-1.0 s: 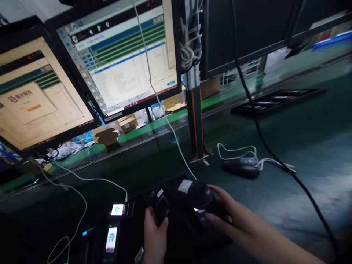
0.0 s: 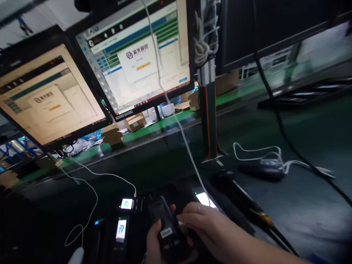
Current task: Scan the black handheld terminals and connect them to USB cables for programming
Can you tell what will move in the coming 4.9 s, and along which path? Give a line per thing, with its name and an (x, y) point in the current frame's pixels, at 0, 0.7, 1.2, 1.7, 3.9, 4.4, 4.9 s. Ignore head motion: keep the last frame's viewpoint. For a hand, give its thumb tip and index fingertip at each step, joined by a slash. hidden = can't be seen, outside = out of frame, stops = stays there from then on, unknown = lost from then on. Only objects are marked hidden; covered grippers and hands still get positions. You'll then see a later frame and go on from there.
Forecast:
black handheld terminal: (166, 229) (165, 227) (168, 205) (170, 190) hidden hidden (168, 191)
white USB cable: (180, 128) (183, 128) (181, 120) (179, 116) (172, 134) stops
white USB cable: (106, 174) (106, 174) (106, 174) (106, 174) (105, 179) (115, 168) (113, 176)
right hand: (190, 223)/(180, 232) (186, 240)/(190, 248) unknown

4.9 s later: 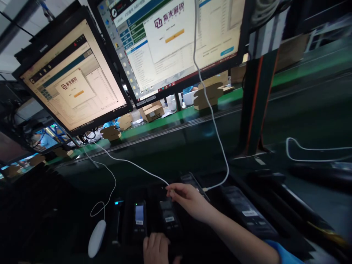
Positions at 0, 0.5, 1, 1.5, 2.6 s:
right hand: (169, 192)/(165, 190) (167, 196)/(162, 195) (168, 197)/(162, 197) (169, 194)/(163, 190) (171, 192)/(165, 189)

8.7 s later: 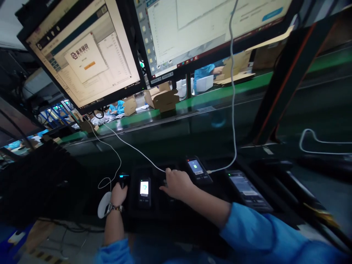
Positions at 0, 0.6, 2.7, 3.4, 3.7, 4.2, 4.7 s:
black barcode scanner with blue light: (123, 180) (131, 189) (120, 184) stops
black handheld terminal: (168, 189) (162, 175) (146, 184) (144, 192) (139, 192) (154, 170) (165, 172)
white USB cable: (233, 103) (233, 103) (233, 103) (233, 103) (233, 103) (233, 103) (237, 84)
white USB cable: (135, 149) (144, 136) (130, 143) (134, 144) (133, 142) (136, 137) (138, 139)
left hand: (126, 184)/(124, 185) (137, 197)/(139, 197) (138, 179)/(149, 177) (143, 189)/(144, 185) (141, 189)/(139, 184) (155, 168)/(156, 165) (166, 171)/(165, 169)
right hand: (161, 187)/(167, 176) (158, 172)/(166, 167) (151, 169)/(150, 172) (150, 185)/(151, 189) (148, 182)/(149, 186) (171, 175)/(165, 165) (220, 175)/(209, 169)

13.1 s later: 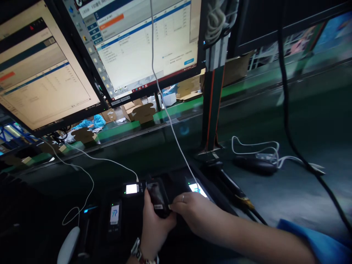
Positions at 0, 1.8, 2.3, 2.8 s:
black handheld terminal: (157, 198) (156, 190) stops
black handheld terminal: (135, 188) (134, 192) (123, 200) (117, 201)
white USB cable: (169, 123) (170, 110) stops
white USB cable: (105, 160) (102, 168) (89, 173) (86, 167)
right hand: (182, 211)/(168, 214) (142, 200)/(132, 184) (128, 213)/(122, 192) (124, 189)/(128, 191)

